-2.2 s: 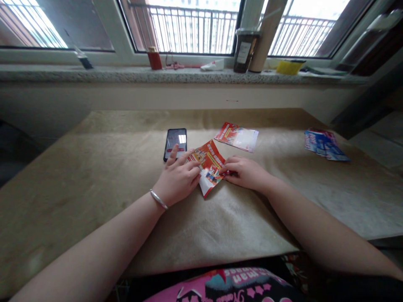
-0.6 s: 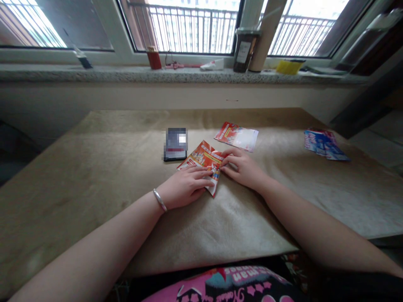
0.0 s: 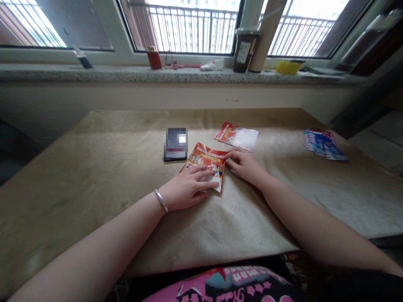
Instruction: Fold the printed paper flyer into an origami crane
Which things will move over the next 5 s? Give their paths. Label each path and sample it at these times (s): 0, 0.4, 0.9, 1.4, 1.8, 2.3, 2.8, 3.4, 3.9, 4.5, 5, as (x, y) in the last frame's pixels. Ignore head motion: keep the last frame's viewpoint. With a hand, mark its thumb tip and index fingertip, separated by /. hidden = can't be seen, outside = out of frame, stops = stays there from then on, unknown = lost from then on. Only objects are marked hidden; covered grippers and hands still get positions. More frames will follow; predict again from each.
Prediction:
red and blue folded paper flyer: (205, 166) (206, 166) (206, 166) (206, 166) (206, 166) (207, 166) (206, 166) (207, 172) (209, 173) (209, 177) (210, 177)
left hand: (207, 195)/(219, 186) (208, 197)/(220, 188) (208, 197)/(220, 185) (208, 196)/(218, 183) (209, 196)/(217, 183) (208, 192)/(212, 173) (206, 188)/(210, 167) (210, 192)/(214, 160) (207, 183)/(212, 156) (209, 182)/(213, 157) (210, 198)/(215, 159)
right hand: (227, 160)/(223, 161) (226, 158)/(222, 156) (225, 156)/(224, 156) (221, 161)/(226, 154) (222, 166)/(225, 163) (222, 167)/(223, 165) (224, 170)/(222, 167) (222, 175)/(218, 173) (220, 176)/(217, 175) (222, 177)/(218, 175) (222, 173)/(219, 171)

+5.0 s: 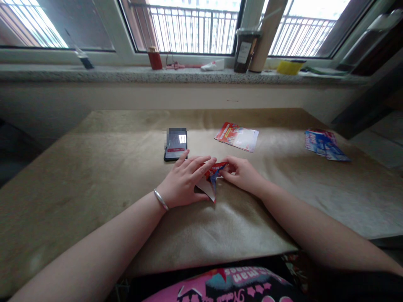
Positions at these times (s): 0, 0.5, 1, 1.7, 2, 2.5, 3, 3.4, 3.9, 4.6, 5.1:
red and blue folded paper flyer: (210, 177) (210, 175) (210, 172) (209, 160) (209, 162) (210, 163) (212, 164) (214, 165) (213, 165) (210, 168) (209, 167)
left hand: (210, 198)/(215, 160) (204, 180)/(215, 159) (207, 177)/(210, 165) (209, 177)/(210, 168) (207, 173)/(208, 172) (206, 173)/(208, 171) (206, 172)/(207, 171) (205, 170)/(205, 169) (205, 170)/(206, 169) (207, 173)/(205, 175) (207, 174)/(207, 177)
right hand: (222, 173)/(219, 171) (220, 178)/(216, 178) (215, 182)/(213, 173) (220, 170)/(219, 170) (218, 172)/(216, 171) (219, 174)/(215, 173) (220, 174)/(217, 174) (223, 170)/(220, 169) (222, 170)/(219, 171) (216, 174)/(214, 173) (215, 176)/(212, 177)

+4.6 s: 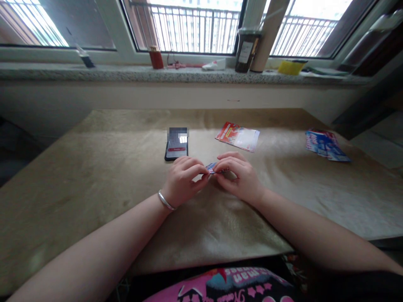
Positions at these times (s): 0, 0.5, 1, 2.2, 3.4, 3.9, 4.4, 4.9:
left hand: (209, 174)/(206, 176) (209, 175)/(208, 177) (209, 176)/(209, 179) (206, 175)/(205, 179) (198, 165)/(204, 165) (199, 167)/(202, 167) (197, 166)/(208, 163) (202, 172)/(210, 165)
right hand: (217, 174)/(216, 174) (216, 176)/(214, 177) (216, 176)/(213, 178) (222, 175)/(219, 176) (224, 174)/(222, 176) (221, 172)/(220, 172) (225, 164)/(221, 156) (227, 165)/(226, 165)

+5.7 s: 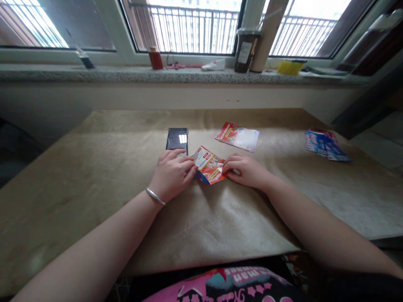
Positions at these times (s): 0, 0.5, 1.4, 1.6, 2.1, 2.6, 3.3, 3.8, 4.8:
left hand: (197, 168)/(196, 168) (204, 179)/(205, 179) (206, 189)/(216, 186) (206, 188)/(217, 186) (204, 187)/(218, 183) (204, 187)/(218, 185) (206, 187)/(219, 182) (205, 188)/(217, 181) (206, 189)/(212, 173)
right hand: (228, 174)/(224, 176) (227, 174)/(223, 175) (222, 176)/(219, 175) (220, 175)/(217, 175) (219, 171)/(217, 172) (219, 168)/(218, 166) (223, 162)/(223, 163) (222, 161)/(223, 162) (221, 167)/(221, 169)

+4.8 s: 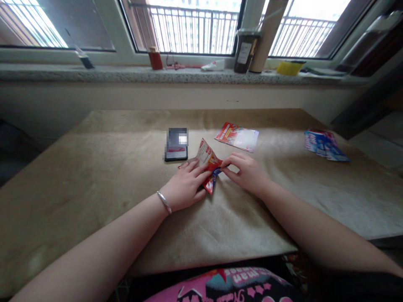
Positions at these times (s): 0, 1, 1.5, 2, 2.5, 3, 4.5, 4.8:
red and blue folded paper flyer: (207, 165) (210, 164) (210, 165) (210, 166) (209, 166) (210, 174) (208, 167) (208, 169)
left hand: (208, 190)/(213, 174) (208, 190)/(209, 171) (209, 190)/(212, 175) (208, 187)/(209, 168) (205, 185)/(206, 165) (208, 187)/(207, 153) (209, 174)/(207, 155) (207, 173)/(208, 164)
right hand: (223, 168)/(223, 170) (227, 162)/(226, 165) (227, 161)/(226, 163) (225, 166)/(223, 157) (221, 169)/(221, 165) (222, 172)/(219, 169) (217, 173)/(214, 169) (218, 169)/(217, 166)

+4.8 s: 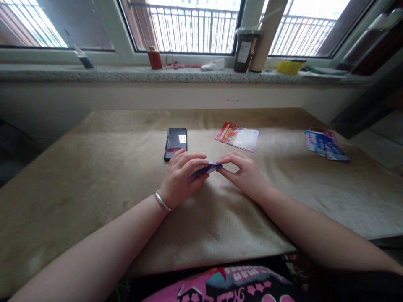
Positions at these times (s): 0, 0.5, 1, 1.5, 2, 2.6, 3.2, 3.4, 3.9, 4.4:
red and blue folded paper flyer: (207, 169) (207, 163) (207, 160) (211, 157) (210, 158) (212, 159) (212, 160) (212, 162) (213, 165) (213, 165)
right hand: (218, 169)/(217, 166) (217, 170)/(218, 170) (216, 173)/(212, 166) (219, 168)/(220, 169) (220, 169)/(220, 171) (220, 171)/(219, 171) (219, 170)/(219, 173) (220, 171)/(218, 170) (223, 170)/(222, 171) (224, 168)/(224, 171)

